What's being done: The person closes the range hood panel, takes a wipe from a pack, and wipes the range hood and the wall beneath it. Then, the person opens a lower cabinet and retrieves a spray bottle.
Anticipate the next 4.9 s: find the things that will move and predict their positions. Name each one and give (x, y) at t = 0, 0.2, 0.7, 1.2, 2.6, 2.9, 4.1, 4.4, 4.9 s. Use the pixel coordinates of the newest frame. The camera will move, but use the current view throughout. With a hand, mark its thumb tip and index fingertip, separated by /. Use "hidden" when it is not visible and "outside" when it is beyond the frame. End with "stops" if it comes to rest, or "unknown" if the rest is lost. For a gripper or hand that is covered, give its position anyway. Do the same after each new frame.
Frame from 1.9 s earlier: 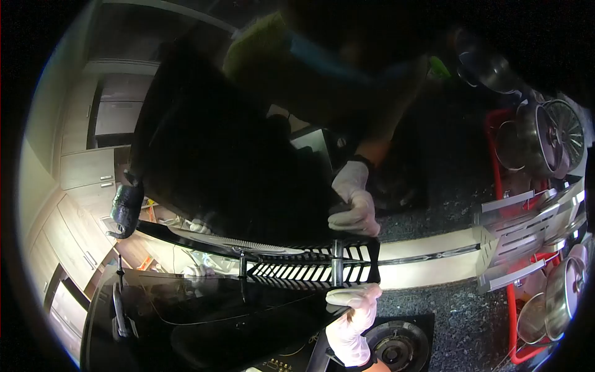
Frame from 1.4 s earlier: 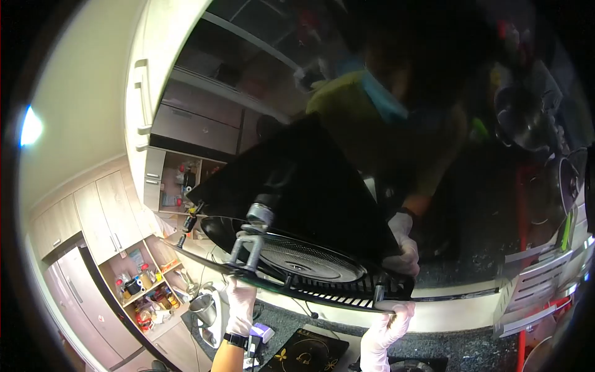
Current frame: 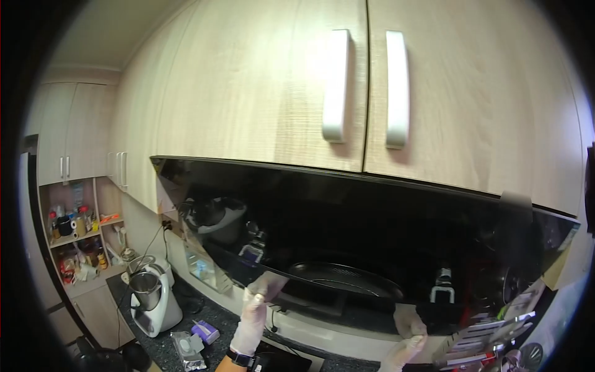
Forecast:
black glass range hood panel: (335, 302) (331, 304) (335, 306) (334, 308) (320, 368) (329, 359) (339, 289) (336, 287) (338, 293)
left hand: (262, 298)/(269, 289) (263, 297)/(271, 293) (262, 296)/(270, 292) (264, 294)/(265, 296) (247, 361)/(248, 353) (252, 339)/(253, 329) (261, 289)/(261, 271) (261, 290)/(262, 274) (261, 293)/(262, 276)

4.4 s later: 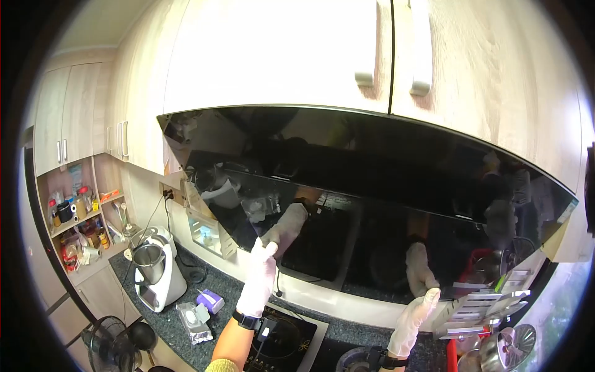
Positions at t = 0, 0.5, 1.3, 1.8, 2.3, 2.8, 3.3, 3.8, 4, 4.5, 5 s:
black glass range hood panel: (349, 242) (350, 249) (356, 248) (348, 247) (344, 247) (349, 240) (337, 250) (375, 244) (369, 242) (365, 244) (379, 257)
left hand: (274, 247)/(273, 231) (274, 250)/(272, 234) (272, 247)/(276, 237) (282, 253)/(277, 240) (291, 262)/(281, 243) (291, 262)/(282, 244) (282, 275)/(264, 268) (326, 279)/(320, 275) (329, 278)/(324, 274) (333, 279)/(329, 275) (328, 283)/(318, 273)
right hand: (437, 290)/(431, 280) (429, 292)/(429, 284) (431, 291)/(428, 283) (432, 290)/(429, 281) (422, 289)/(427, 278) (423, 288)/(428, 278) (411, 293)/(418, 285) (430, 287)/(428, 279) (414, 289)/(411, 280) (404, 291)/(409, 280) (431, 291)/(426, 285)

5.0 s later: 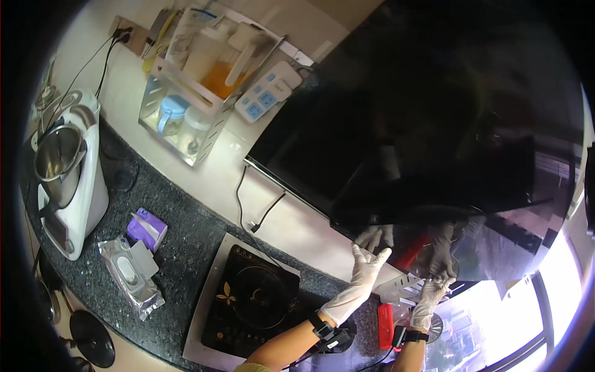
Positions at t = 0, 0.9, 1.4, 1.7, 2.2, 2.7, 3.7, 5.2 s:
black glass range hood panel: (437, 240) (448, 264) (455, 275) (438, 264) (440, 221) (449, 232) (455, 233) (453, 230)
left hand: (385, 254)/(369, 236) (384, 250)/(351, 231) (383, 256)/(362, 237) (379, 247)/(356, 231) (386, 255)/(373, 241) (400, 250)/(379, 248) (390, 255)/(357, 254) (396, 261)/(362, 261)
right hand: (453, 278)/(447, 271) (454, 279)/(445, 271) (446, 276)/(444, 270) (453, 282)/(446, 272) (453, 279)/(446, 270) (433, 274)/(447, 273) (433, 285)/(444, 280) (408, 314)/(405, 305)

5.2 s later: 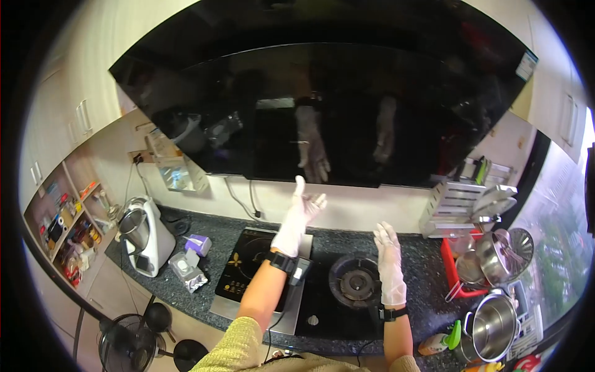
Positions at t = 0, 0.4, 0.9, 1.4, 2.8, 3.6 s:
black glass range hood panel: (330, 113) (343, 117) (344, 115) (346, 116) (317, 127) (317, 127)
left hand: (297, 177)/(308, 195) (288, 169)/(307, 185) unknown
right hand: (383, 232)/(383, 223) (387, 164)/(403, 149) (383, 160)/(387, 156) (388, 186)/(402, 174) outside outside

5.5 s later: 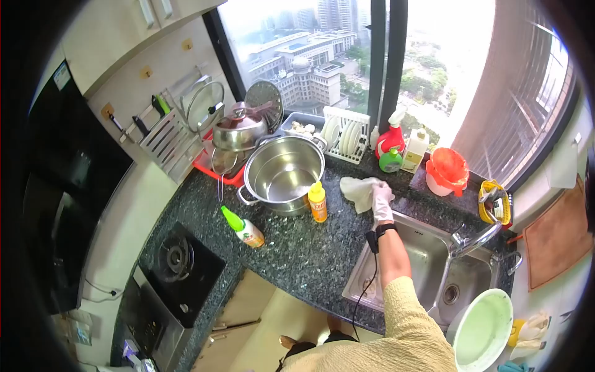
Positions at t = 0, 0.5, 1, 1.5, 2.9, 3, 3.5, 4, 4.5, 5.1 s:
crumpled off-white cloth: (360, 192) (366, 210) (310, 279) (265, 307) (304, 248) stops
left hand: outside/(250, 371) (262, 340)/(263, 337) (260, 348)/(258, 319) (228, 359)/(226, 338) outside outside outside outside (132, 370)/(134, 371) (133, 370)/(136, 371)
right hand: (373, 184)/(374, 184) (387, 185)/(369, 177) (243, 296)/(243, 283) (214, 359)/(212, 342) (236, 293)/(237, 292) (192, 329)/(195, 331) outside (139, 367)/(138, 366) (142, 368)/(141, 366) (135, 369)/(137, 369)

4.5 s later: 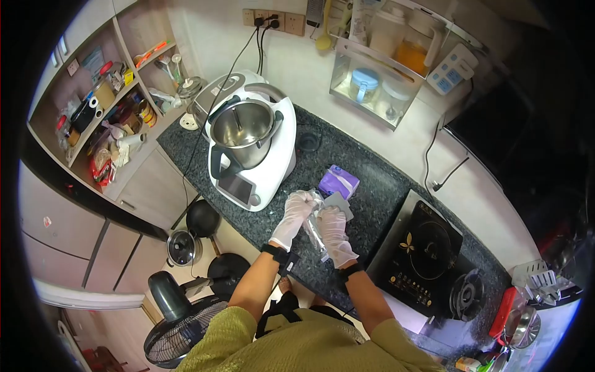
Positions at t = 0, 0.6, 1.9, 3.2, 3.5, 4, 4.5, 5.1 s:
white wipe sheet: hidden hidden (409, 260) (440, 279) (443, 277) (461, 330) (477, 306) (450, 320)
left hand: (317, 204)/(312, 205) (316, 203)/(312, 206) (407, 238)/(413, 236) (454, 241)/(454, 243) (439, 250)/(424, 226) (446, 322)/(447, 307) (486, 325)/(480, 310) (469, 323)/(458, 306)
right hand: (320, 216)/(325, 216) (321, 211)/(319, 211) (446, 224)/(443, 223) (457, 289)/(453, 263) (462, 288)/(483, 271) (491, 322)/(488, 326) (490, 309)/(482, 284) (461, 331)/(458, 323)

